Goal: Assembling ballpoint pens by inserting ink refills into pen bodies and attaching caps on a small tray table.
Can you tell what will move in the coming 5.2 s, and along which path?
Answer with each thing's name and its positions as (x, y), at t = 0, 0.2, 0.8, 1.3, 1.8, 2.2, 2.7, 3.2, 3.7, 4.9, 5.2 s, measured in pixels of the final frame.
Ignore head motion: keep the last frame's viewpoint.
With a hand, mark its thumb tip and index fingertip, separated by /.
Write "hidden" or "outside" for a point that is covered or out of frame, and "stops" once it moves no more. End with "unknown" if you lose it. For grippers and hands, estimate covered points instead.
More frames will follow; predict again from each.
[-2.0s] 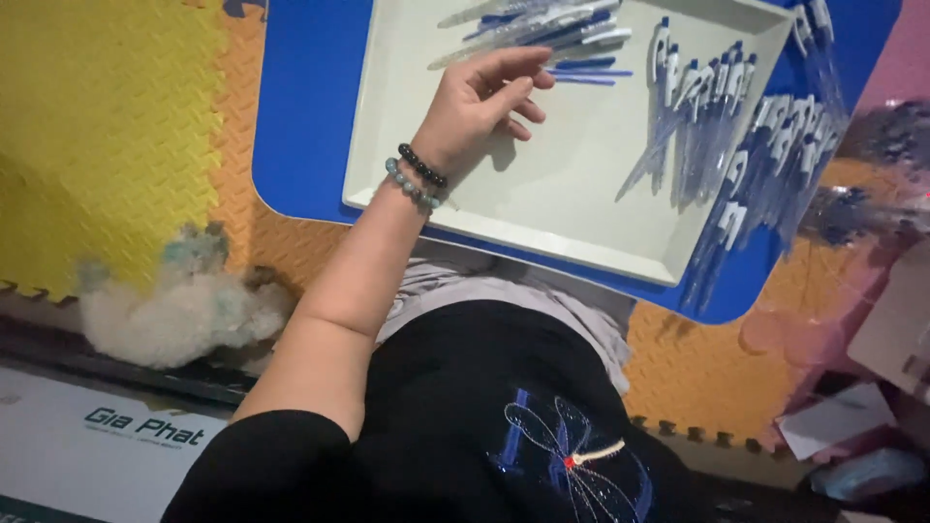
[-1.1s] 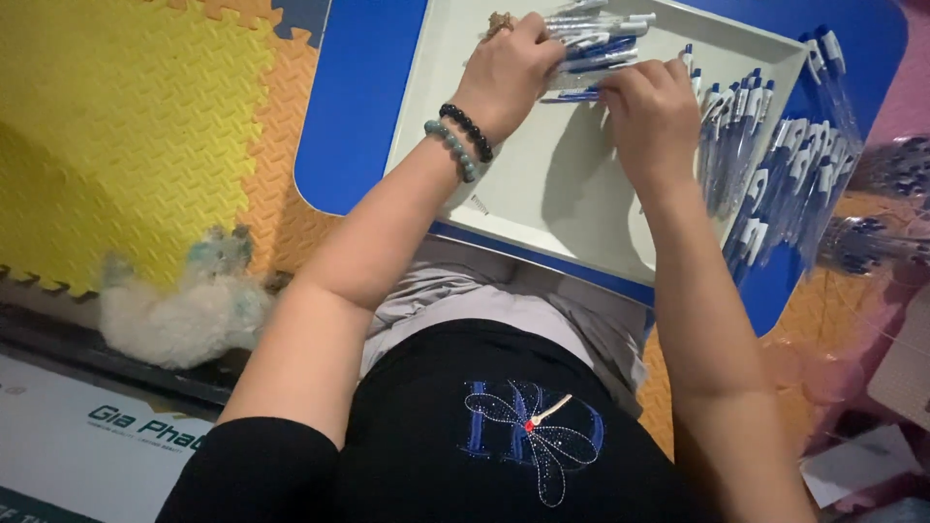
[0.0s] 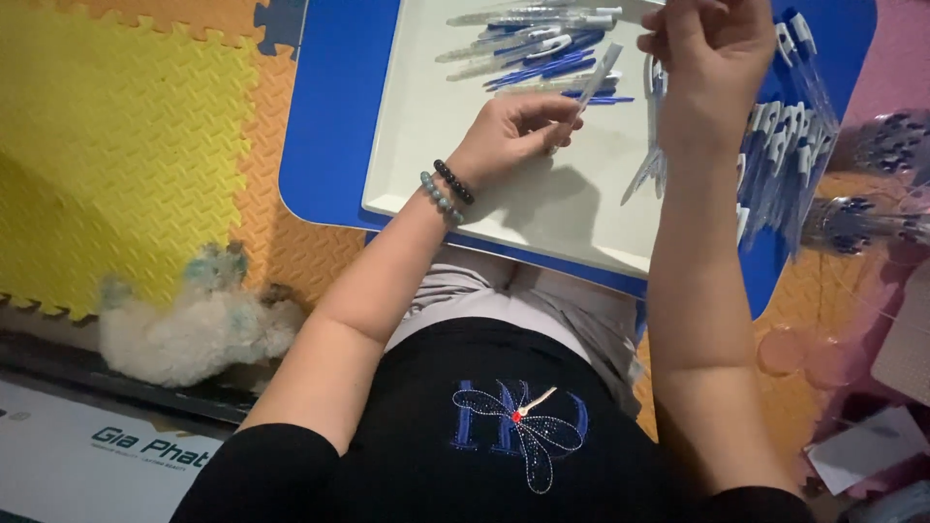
clear pen barrel with white clip: (591, 87) (591, 90) (590, 84) (584, 86) (560, 55) (558, 62) (583, 91) (583, 94) (586, 97) (532, 66) (523, 70)
thin blue ink refill: (599, 100) (599, 100) (599, 100) (599, 100) (599, 100) (595, 95) (679, 22) (656, 27) (639, 37) hidden hidden
tiny metal spring: (576, 92) (619, 48) (612, 29) (607, 32) hidden hidden hidden hidden hidden hidden hidden
left hand: (565, 134)/(578, 108) (562, 137)/(578, 111) (566, 134)/(576, 108) (559, 131)/(571, 106) (547, 118)/(559, 96) (548, 117)/(562, 94) (553, 135)/(573, 110) (554, 137)/(574, 114) (554, 135)/(572, 111) (531, 107)/(538, 82) (524, 105)/(533, 83)
right hand: (675, 6)/outside (650, 15)/outside (625, 31)/(633, 14) (626, 43)/(632, 18) (627, 96)/(622, 95) (634, 94)/(646, 81) outside outside outside (600, 86)/(597, 65) (607, 83)/(606, 69)

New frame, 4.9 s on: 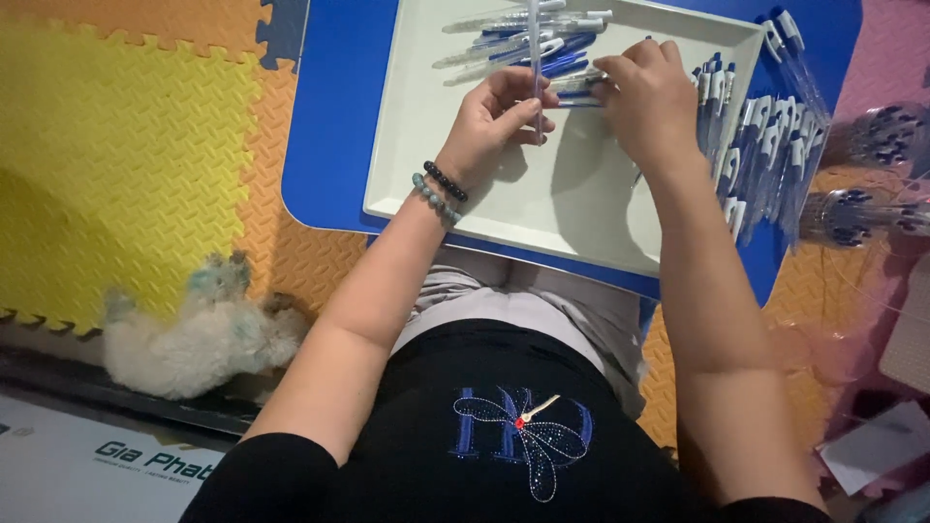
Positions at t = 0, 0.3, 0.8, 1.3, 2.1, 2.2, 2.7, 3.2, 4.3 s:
clear pen barrel with white clip: (535, 65) (526, 69) (534, 71) (559, 68) (585, 96) (586, 94) (588, 94) (582, 100) (574, 101)
dark blue pen plunger cap: (581, 100) (581, 100) (579, 97) (567, 111) (629, 38) (629, 37) (626, 42) (615, 38) (596, 39)
left hand: (535, 106)/(541, 81) (527, 105)/(536, 82) (534, 108)/(544, 88) (549, 117)/(558, 95) (555, 138)/(572, 112) (556, 138)/(573, 112) (559, 141)/(574, 116) stops
right hand: (604, 84)/(601, 63) (611, 81)/(610, 68) (603, 93)/(598, 85) (580, 109)/(586, 92) outside (647, 1)/outside (634, 16)/outside (627, 16)/outside (599, 16)/outside

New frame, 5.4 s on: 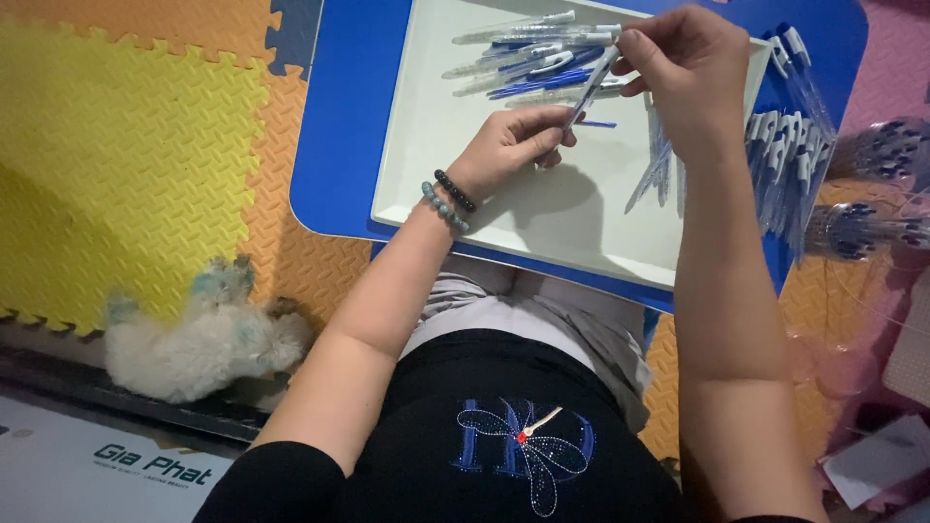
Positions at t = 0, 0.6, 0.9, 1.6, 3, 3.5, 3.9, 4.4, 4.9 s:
clear pen barrel with white clip: (562, 96) (562, 96) (562, 96) (562, 96) (562, 96) (565, 91) (571, 88) (582, 104) (562, 82)
left hand: (557, 139)/(576, 113) (557, 139)/(578, 116) (559, 139)/(578, 120) (558, 144)/(573, 112) (563, 157)/(558, 165) (566, 158)/(572, 157) (565, 155)/(574, 152) (537, 100)/(540, 82) (552, 122)/(557, 99)
right hand: (623, 39)/(630, 34) (625, 39)/(626, 30) (627, 41)/(629, 21) (599, 76)/(613, 31) (596, 98)/(594, 97) (611, 89)/(613, 84) (616, 99)/(612, 82) (626, 91)/(621, 85) (612, 111)/(608, 94)

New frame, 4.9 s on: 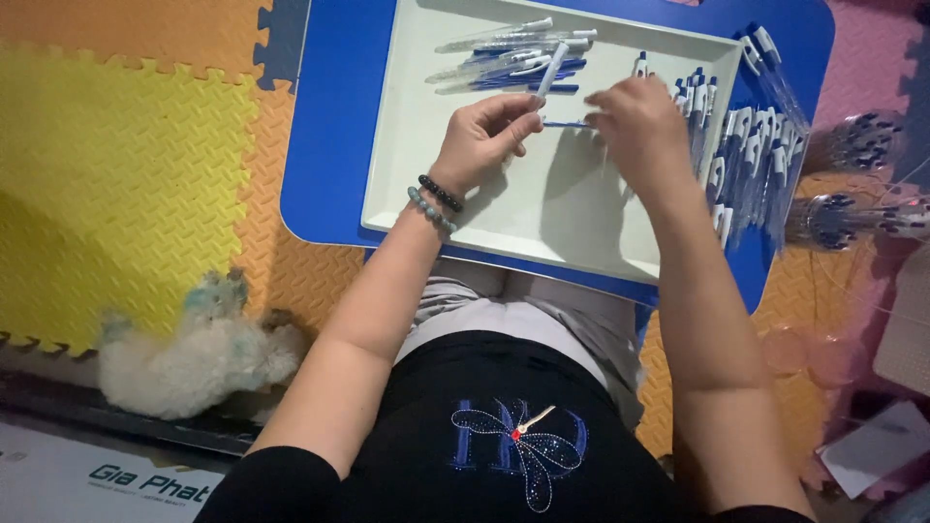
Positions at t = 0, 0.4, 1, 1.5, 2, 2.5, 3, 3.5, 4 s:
clear pen barrel with white clip: (543, 87) (548, 99) (555, 106) (556, 107) (553, 107) (528, 88) (551, 103) stops
thin blue ink refill: (562, 125) (562, 125) (562, 125) (562, 125) (562, 125) (558, 126) (599, 68) (601, 56) (557, 89)
left hand: (536, 126)/(540, 103) (541, 133)/(546, 116) (544, 138)/(551, 122) (545, 141)/(550, 123) (542, 139)/(549, 122) (530, 117)/(538, 106) (543, 134)/(553, 118) stops
right hand: (595, 113)/(590, 97) (603, 108)/(599, 94) (593, 55)/(605, 44) (585, 65)/(594, 56) (592, 83)/(592, 76) (592, 129)/(591, 126) (682, 23)/(700, 9) outside (603, 35)/(619, 17)

